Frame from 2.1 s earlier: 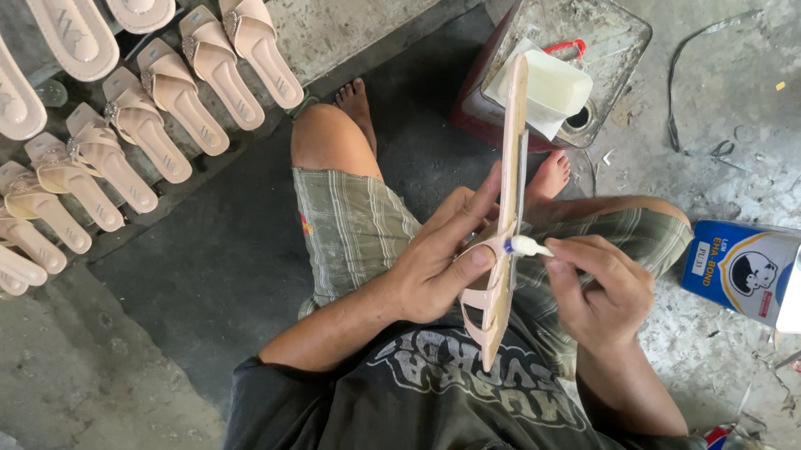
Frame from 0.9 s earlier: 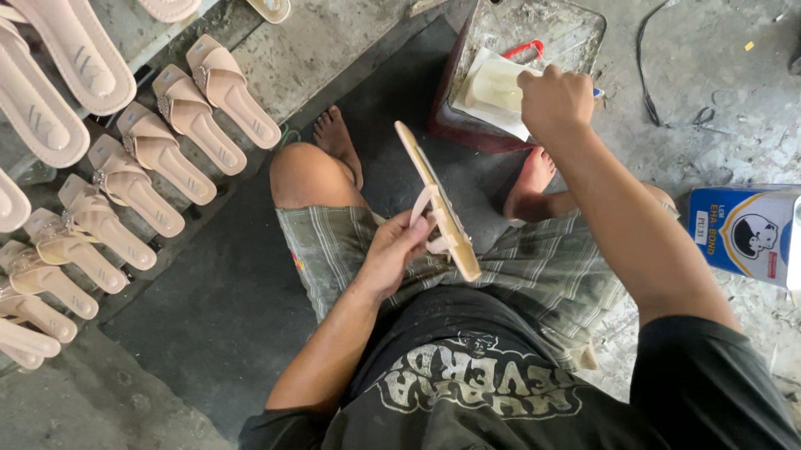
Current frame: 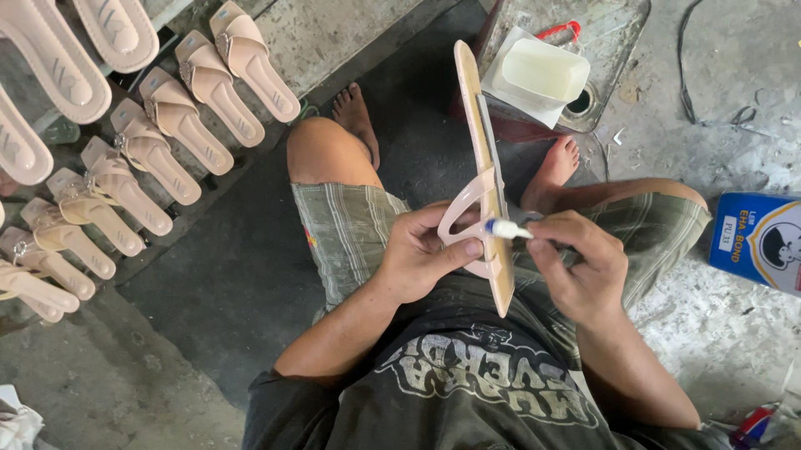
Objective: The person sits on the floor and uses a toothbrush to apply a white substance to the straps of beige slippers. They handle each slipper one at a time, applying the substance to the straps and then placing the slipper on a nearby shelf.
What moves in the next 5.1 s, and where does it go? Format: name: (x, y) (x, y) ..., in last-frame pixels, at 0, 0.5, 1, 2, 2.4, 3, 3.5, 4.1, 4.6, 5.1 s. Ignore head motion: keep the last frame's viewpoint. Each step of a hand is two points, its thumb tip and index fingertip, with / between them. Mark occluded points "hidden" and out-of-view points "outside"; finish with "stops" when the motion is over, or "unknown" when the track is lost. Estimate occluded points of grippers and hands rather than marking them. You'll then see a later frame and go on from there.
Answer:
white and blue toothbrush: (531, 234) (549, 229) (544, 259) (641, 143) (623, 133) (661, 174) hidden hidden hidden (674, 238)
beige slipper with thin straps: (484, 183) (489, 179) (489, 175) (532, 182) (565, 151) hidden hidden hidden hidden hidden
beige slipper with wide strap: (257, 65) (257, 65) (257, 65) (257, 65) (257, 65) (257, 65) (257, 65) (257, 65) (289, 88) (438, 274)
left hand: (474, 247)/(481, 215) (482, 241)/(488, 212) (477, 231)/(485, 204) (513, 263)/(511, 216) (506, 202)/(541, 69) outside outside (251, 6)/outside (267, 59)/(246, 34) (425, 253)/(422, 214)
right hand: (534, 237)/(538, 229) (554, 233)/(558, 222) (546, 254)/(550, 246) (610, 160)/(593, 135) (624, 139)/(593, 123) (662, 154)/(653, 161) (628, 162)/(625, 167) (622, 163)/(624, 161) unknown

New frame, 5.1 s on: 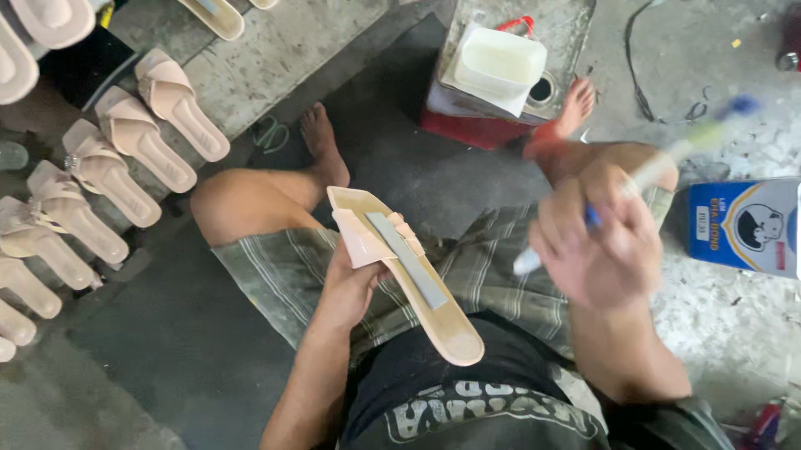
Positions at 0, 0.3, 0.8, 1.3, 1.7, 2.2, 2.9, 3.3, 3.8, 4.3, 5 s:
white and blue toothbrush: (638, 183) (624, 172) (609, 161) (558, 71) (562, 123) (495, 215) (498, 227) (505, 221) (510, 248) (520, 226) (521, 200)
beige slipper with wide strap: (403, 273) (475, 239) (452, 240) (442, 178) (427, 170) (453, 179) (461, 187) (472, 208) (470, 211) (493, 240) (459, 236)
left hand: (388, 251)/(383, 211) (463, 240)/(449, 194) (403, 201)/(428, 187) (464, 218)/(420, 157) (451, 217)/(410, 161) (470, 244)/(451, 204) (473, 252)/(448, 203) (481, 266)/(458, 202) (486, 263)/(449, 187) (489, 278)/(472, 184) (413, 180)/(452, 158)
right hand: (617, 233)/(612, 223) outside (616, 173)/(612, 164) (524, 81)/(520, 72) (568, 131)/(563, 120) (500, 220)/(498, 209) (502, 233)/(501, 223) (508, 221)/(510, 213) (512, 247)/(517, 239) (523, 225)/(528, 216) (529, 206)/(531, 195)

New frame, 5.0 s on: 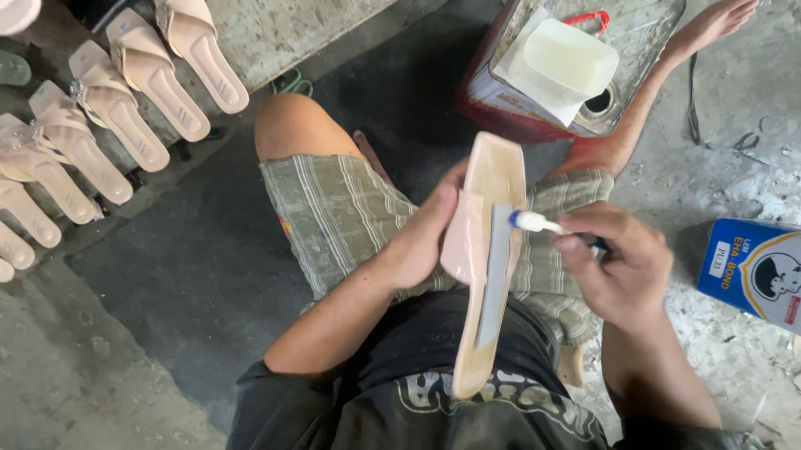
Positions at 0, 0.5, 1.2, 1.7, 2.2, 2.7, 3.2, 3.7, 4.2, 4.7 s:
white and blue toothbrush: (561, 229) (541, 238) (549, 230) (535, 275) (537, 270) (606, 343) (673, 198) (607, 207) (554, 215) (516, 236)
beige slipper with wide strap: (486, 260) (494, 285) (496, 291) (485, 264) (480, 251) (464, 203) (531, 171) (436, 198) (461, 211) (475, 217)
left hand: (448, 193)/(492, 165) (481, 291)/(489, 199) (486, 289)/(494, 200) (472, 244)/(456, 172) (475, 240)/(445, 166) (438, 177)/(411, 132) (497, 216)/(476, 133) (472, 238)/(438, 163) (479, 219)/(451, 201) (482, 225)/(468, 213)
right hand: (568, 236)/(574, 227) (546, 243)/(555, 234) (555, 233)/(562, 224) (540, 276)/(548, 266) (548, 273)/(553, 263) (542, 303)/(560, 295) (632, 188)/(642, 185) (594, 79)/(591, 72) (564, 225)/(562, 205) (522, 241)/(522, 229)

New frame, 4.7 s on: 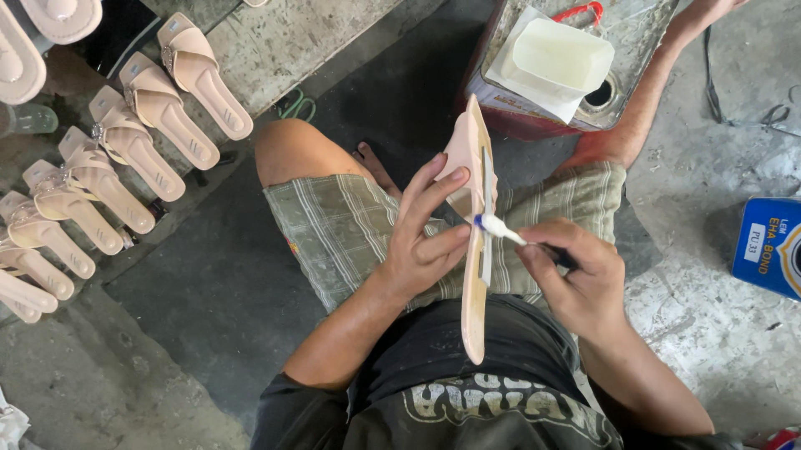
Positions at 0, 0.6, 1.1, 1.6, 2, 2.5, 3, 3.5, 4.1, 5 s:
white and blue toothbrush: (521, 240) (526, 280) (529, 270) (578, 194) (579, 181) (564, 224) (550, 264) (553, 278) (548, 281) (537, 237)
beige slipper with wide strap: (476, 225) (467, 202) (480, 212) (510, 214) (523, 235) (513, 236) (499, 236) (495, 228) (490, 227) (485, 233)
left hand: (486, 231)/(466, 223) (477, 211)/(461, 187) (489, 222)/(474, 183) (497, 280)/(498, 201) (485, 287)/(509, 222) (489, 280)/(507, 204) (480, 267)/(499, 193) (474, 261)/(491, 189) (467, 247)/(483, 182) (424, 213)/(482, 220)
right hand: (528, 245)/(526, 233) (529, 286)/(530, 273) (530, 277)/(533, 267) (579, 204)/(588, 191) (581, 188)/(592, 176) (565, 227)/(576, 217) (552, 258)/(564, 252) (550, 274)/(561, 265) (553, 279)/(559, 273) (548, 240)/(547, 230)

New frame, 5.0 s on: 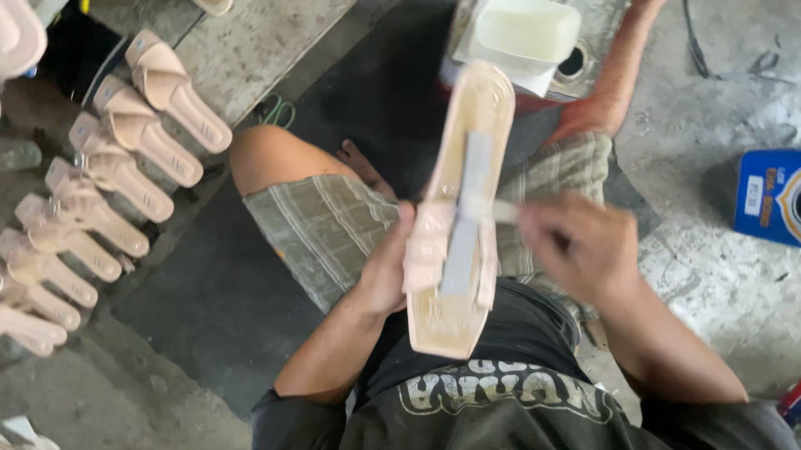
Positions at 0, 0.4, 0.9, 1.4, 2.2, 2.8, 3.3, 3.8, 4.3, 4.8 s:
white and blue toothbrush: (516, 214) (526, 129) (486, 83) (591, 138) (528, 200) (543, 170) (525, 186) (486, 172) (581, 67) (595, 40)
beige slipper with wide strap: (461, 215) (439, 212) (485, 214) outside outside outside stops
beige slipper with wide strap: (179, 93) (179, 93) (179, 93) (179, 93) (179, 93) (154, 77) (139, 88) (351, 133) (433, 219) (413, 185)
left hand: (401, 202)/(462, 204) (426, 245)/(416, 177) (444, 212)/(449, 129) (335, 2)/outside outside (250, 97)/(187, 78) (197, 112)/(177, 105) (361, 231)/(340, 161) (381, 205)/(392, 160) (442, 230)/(379, 161)
right hand: (527, 216)/(526, 205) (517, 176)/(498, 165) (492, 125)/(468, 120) (548, 149)/(548, 154) (495, 205)/(510, 208) (511, 173)/(518, 176) (487, 191)/(499, 196) (434, 223)/(460, 211) (582, 89)/(588, 73) (611, 51)/(605, 42)

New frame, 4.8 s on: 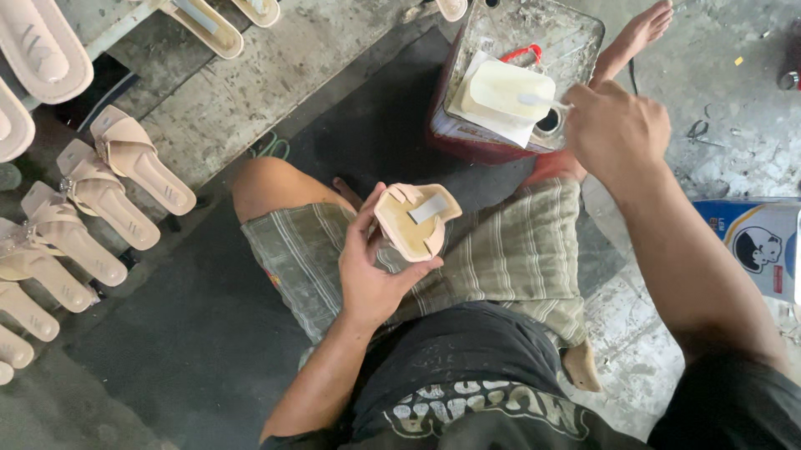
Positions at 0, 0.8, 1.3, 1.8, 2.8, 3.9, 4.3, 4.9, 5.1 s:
white and blue toothbrush: (563, 108) (504, 231) (501, 255) (505, 264) (523, 281) (553, 98) (513, 253) (511, 263) (510, 236)
beige slipper with wide strap: (416, 220) (449, 211) (459, 221) (471, 248) (486, 300) (440, 289) (459, 280) (471, 293) (481, 308)
left hand: (440, 262)/(384, 198) (468, 268)/(447, 236) (472, 277)/(446, 238) (482, 299)/(455, 232) (484, 337)/(477, 235) (412, 277)/(406, 215) (440, 270)/(423, 201) (453, 284)/(440, 209) (464, 298)/(458, 221)
right hand: (577, 118)/(572, 110) (510, 240)/(513, 228) (505, 262)/(505, 253) (507, 265)/(510, 257) (524, 276)/(531, 268) (558, 111)/(563, 107) (521, 254)/(517, 241) (516, 263)/(514, 253) (518, 239)/(516, 228)

